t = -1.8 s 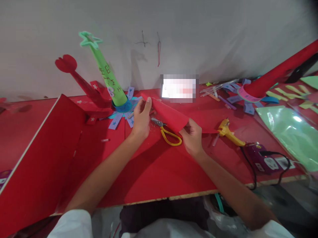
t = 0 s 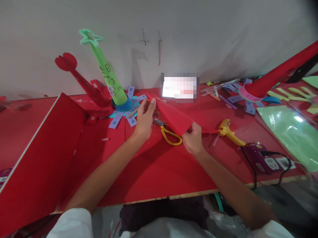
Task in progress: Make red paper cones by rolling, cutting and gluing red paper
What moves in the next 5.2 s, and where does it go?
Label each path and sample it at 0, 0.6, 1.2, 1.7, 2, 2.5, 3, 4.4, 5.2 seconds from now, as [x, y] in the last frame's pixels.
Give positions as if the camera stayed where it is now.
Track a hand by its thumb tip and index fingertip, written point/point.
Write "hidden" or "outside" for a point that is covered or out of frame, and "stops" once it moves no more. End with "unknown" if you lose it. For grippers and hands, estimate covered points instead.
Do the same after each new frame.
red paper sheet rolled into a cone: [172, 117] [172, 118] [173, 119] [176, 122] [176, 122] [175, 120] [175, 120] [185, 120] [182, 123]
left hand: [156, 97]/[156, 104] [168, 106]/[167, 107] [171, 109]/[169, 110] [174, 112]/[172, 114] [175, 113]/[173, 114] [155, 102]/[160, 107] [158, 103]/[157, 109] [179, 122]/[177, 125] [172, 121]/[173, 124]
right hand: [174, 127]/[177, 118] [172, 127]/[176, 119] [172, 128]/[177, 119] [170, 130]/[174, 125] [171, 130]/[175, 124] [172, 129]/[176, 123] [172, 129]/[176, 122] [176, 126]/[180, 119] [175, 128]/[179, 119]

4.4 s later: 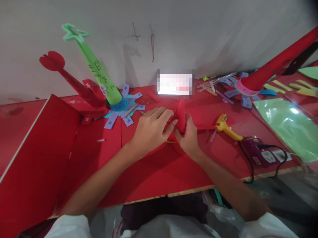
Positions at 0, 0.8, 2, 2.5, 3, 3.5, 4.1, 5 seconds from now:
red paper sheet rolled into a cone: [180, 118] [177, 120] [171, 128] [169, 131] [167, 131] [166, 133] [165, 145] [175, 147]
left hand: [174, 120]/[172, 123] [166, 119]/[168, 122] [159, 120]/[163, 121] [156, 119]/[160, 120] [157, 116]/[159, 118] [156, 118]/[158, 121] [164, 127]/[165, 131] [171, 126]/[171, 131]
right hand: [171, 124]/[176, 117] [170, 126]/[174, 117] [166, 130]/[165, 119] [165, 130]/[163, 121] [165, 130]/[163, 121] [167, 130]/[160, 123] [169, 124]/[169, 125] [172, 122]/[172, 124]

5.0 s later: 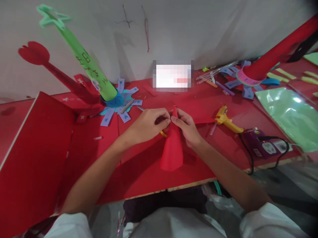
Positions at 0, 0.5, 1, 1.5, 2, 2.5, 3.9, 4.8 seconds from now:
red paper sheet rolled into a cone: [173, 142] [172, 142] [157, 141] [146, 144] [150, 150] [150, 135] [145, 140] [147, 143]
left hand: [169, 121]/[169, 126] [160, 115]/[160, 119] [138, 120]/[136, 123] [134, 128]/[134, 128] [134, 130]/[139, 130] [140, 133]/[143, 123] [137, 124]/[135, 122] [136, 123]/[133, 114]
right hand: [169, 117]/[170, 119] [174, 117]/[165, 110] [171, 114]/[157, 112] [152, 147]/[143, 127] [152, 140]/[143, 124] [151, 153]/[145, 147] [145, 137]/[142, 114] [145, 141]/[142, 120]

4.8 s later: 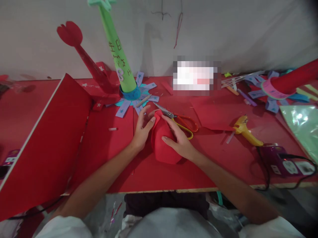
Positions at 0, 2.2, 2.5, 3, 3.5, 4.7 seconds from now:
red paper sheet rolled into a cone: [163, 139] [192, 120] [189, 117] [188, 116] [183, 112] [183, 119]
left hand: [155, 117]/[151, 108] [192, 88]/[181, 95] [185, 83]/[176, 91] [183, 82]/[175, 90] [179, 77]/[170, 86] [183, 79]/[175, 88]
right hand: [161, 137]/[161, 115] [192, 110]/[182, 104] [193, 118]/[189, 108] [194, 118]/[189, 107] [184, 122]/[189, 117] [185, 123]/[186, 109]

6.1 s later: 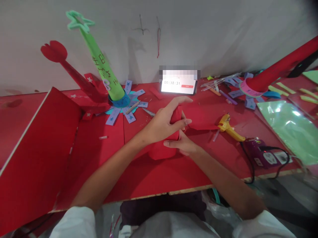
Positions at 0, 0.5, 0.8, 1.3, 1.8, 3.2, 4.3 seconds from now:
red paper sheet rolled into a cone: [171, 134] [173, 129] [171, 133] [176, 119] [179, 135] [156, 126] [145, 105]
left hand: [192, 123]/[196, 104] [192, 120]/[193, 108] [196, 121]/[193, 107] [193, 120]/[190, 100] [178, 105]/[186, 110] [183, 111]/[176, 106] [165, 81]/[156, 92]
right hand: [162, 142]/[160, 121] [158, 141]/[160, 118] [162, 142]/[159, 127] [161, 132]/[166, 113] [176, 140]/[169, 135] [149, 145]/[152, 130] [137, 123]/[144, 114]

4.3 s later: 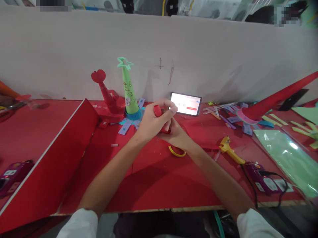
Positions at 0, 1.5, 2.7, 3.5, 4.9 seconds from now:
red paper sheet rolled into a cone: [163, 120] [170, 132] [143, 113] [148, 115] [150, 117]
left hand: [183, 107]/[174, 113] [173, 97]/[178, 110] [115, 80]/[133, 100] [121, 80]/[136, 99] [127, 83]/[135, 102]
right hand: [153, 134]/[159, 127] [160, 119]/[156, 120] [166, 123]/[158, 123] [162, 127]/[158, 133] [166, 126]/[165, 135]

